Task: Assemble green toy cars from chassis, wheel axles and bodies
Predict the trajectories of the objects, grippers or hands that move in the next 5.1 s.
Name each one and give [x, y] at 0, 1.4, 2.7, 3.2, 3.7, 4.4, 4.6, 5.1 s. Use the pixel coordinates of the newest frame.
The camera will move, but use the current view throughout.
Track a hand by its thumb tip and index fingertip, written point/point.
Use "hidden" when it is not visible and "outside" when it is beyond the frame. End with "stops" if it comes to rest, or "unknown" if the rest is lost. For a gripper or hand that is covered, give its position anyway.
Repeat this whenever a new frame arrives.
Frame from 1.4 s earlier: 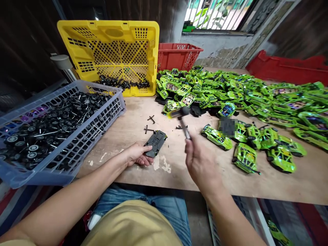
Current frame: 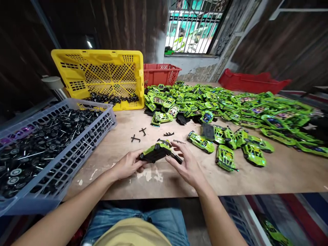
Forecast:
green toy car: [155, 152] [168, 159] [144, 159] [160, 163] [164, 164] [184, 148] [236, 137] [222, 134]
small black-handled hammer: [175, 156] [175, 156] [178, 157] [181, 161] stops
left hand: [147, 162]/[149, 160] [164, 167]/[170, 155] [143, 161]/[139, 164] [156, 169]/[157, 151] [160, 171]/[161, 159] [157, 160]/[159, 141] [144, 139]/[145, 133] [151, 127]/[154, 126]
right hand: [167, 155]/[170, 143] [167, 164]/[163, 154] [179, 161]/[177, 153] [156, 168]/[156, 158] [154, 169]/[156, 160] [179, 155]/[181, 147] [226, 138]/[235, 136] [174, 154]/[173, 149]

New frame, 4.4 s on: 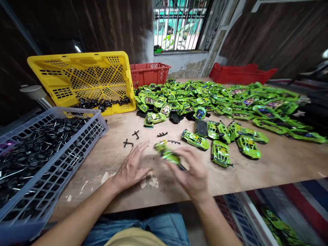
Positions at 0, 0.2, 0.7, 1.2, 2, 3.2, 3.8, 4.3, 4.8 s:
green toy car: [168, 154] [230, 134] [223, 136] stops
green toy car body: [155, 119] [155, 119] [155, 119] [125, 119] [133, 162] [137, 165] stops
black toy car chassis: hidden hidden hidden hidden hidden [144, 115] [122, 138] [117, 136] [115, 137]
yellow plastic crate: [87, 83] [87, 83] [87, 83] [87, 83] [87, 83] [87, 83] [94, 85] [109, 85] [100, 84]
left hand: [150, 165]/[150, 144] [137, 142]/[138, 136] [144, 129]/[147, 128] [122, 115]/[123, 116] [103, 162]/[106, 159] [108, 134]/[107, 128] [118, 139]/[119, 140] [114, 138]/[115, 139] [111, 135]/[114, 138]
right hand: [170, 158]/[172, 150] [220, 135]/[229, 131] [168, 156]/[167, 150] [211, 150]/[217, 147] [129, 158]/[131, 155] [145, 114]/[148, 119] [121, 107]/[125, 107] [138, 114]/[141, 113] [113, 105]/[116, 107]

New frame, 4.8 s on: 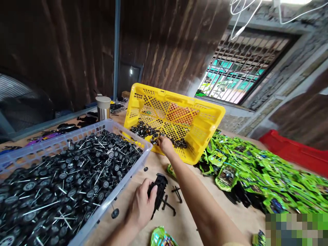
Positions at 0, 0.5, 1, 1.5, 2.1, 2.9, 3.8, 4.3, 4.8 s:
black toy car chassis: [157, 191] [153, 191] [160, 210] [159, 201] [156, 208] [154, 192] [153, 197] [159, 201] [146, 196]
black wheel axle with gearbox: [156, 141] [181, 220] [178, 214] [188, 227] [187, 195] [165, 204] [167, 205] [174, 207] [162, 206]
left hand: [154, 185]/[155, 190] [154, 183]/[151, 186] [165, 209]/[164, 201] [162, 202]/[164, 196] [166, 203]/[161, 193] [158, 193]/[155, 191] [164, 199]/[159, 187] [169, 210]/[162, 189] [152, 192]/[148, 178]
right hand: [157, 138]/[157, 139] [176, 203]/[182, 216] [182, 226]/[179, 214] [191, 228]/[191, 214] [192, 191]/[193, 193] [162, 208]/[165, 205] [163, 209]/[163, 203] [170, 212]/[172, 195] [190, 199]/[187, 190]

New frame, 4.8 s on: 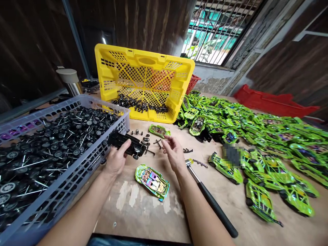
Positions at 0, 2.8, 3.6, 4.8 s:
green toy car body: [152, 182] [152, 182] [152, 182] [160, 178]
black toy car chassis: [127, 144] [131, 149] [135, 155] [132, 152]
black wheel axle with gearbox: [140, 148] [134, 162] hidden [133, 165]
metal axle with black wheels: hidden [88, 105] [135, 142] [132, 141]
left hand: [130, 139]/[128, 133] [119, 133]/[139, 138] unknown
right hand: [162, 140]/[163, 137] [81, 105]/[83, 101] [138, 143]/[142, 143] [157, 187]/[156, 173]

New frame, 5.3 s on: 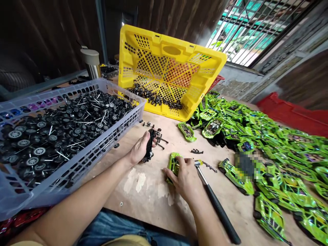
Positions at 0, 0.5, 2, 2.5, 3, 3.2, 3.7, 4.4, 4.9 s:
green toy car body: [173, 168] [164, 157] [162, 155] [168, 160] [162, 161] [160, 166] [166, 156] stops
black toy car chassis: [149, 146] [152, 148] [156, 148] [165, 148] stops
left hand: [149, 129]/[156, 131] [152, 132]/[161, 135] [156, 139]/[164, 137] [170, 158]/[171, 149] [170, 165]/[167, 161] [167, 164]/[166, 160] [168, 157]/[169, 152] [164, 162]/[165, 158] [167, 157]/[167, 151]
right hand: [168, 167]/[175, 158] [167, 161]/[170, 144] [154, 162]/[165, 142] [170, 154]/[172, 143] [164, 144]/[169, 153] [153, 141]/[162, 150] [186, 132]/[174, 145] [154, 139]/[159, 150] [185, 133]/[171, 146]

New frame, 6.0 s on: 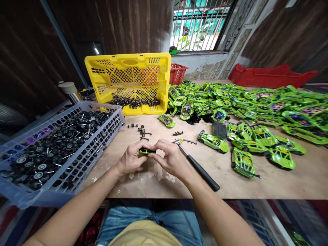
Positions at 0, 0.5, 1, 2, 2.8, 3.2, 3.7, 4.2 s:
green toy car body: [147, 152] [149, 154] [158, 154] [158, 162] [157, 165] [157, 164] [160, 154] [158, 155]
black toy car chassis: [147, 150] [149, 150] [157, 148] hidden hidden hidden [162, 159] [158, 159]
metal axle with black wheels: hidden hidden [157, 149] [168, 159] [168, 162] [168, 162] [169, 156] hidden
left hand: [149, 156]/[152, 150] [152, 157]/[152, 150] [160, 162]/[159, 153] [159, 161]/[158, 158] [157, 161]/[155, 161] [156, 162]/[155, 162] [154, 156]/[154, 149] [157, 159]/[159, 152]
right hand: [150, 154]/[150, 152] [152, 154]/[151, 153] [165, 160]/[168, 149] [166, 162]/[168, 160] [158, 163]/[158, 162] [159, 165]/[159, 161] [160, 163]/[159, 148] [161, 159]/[159, 154]

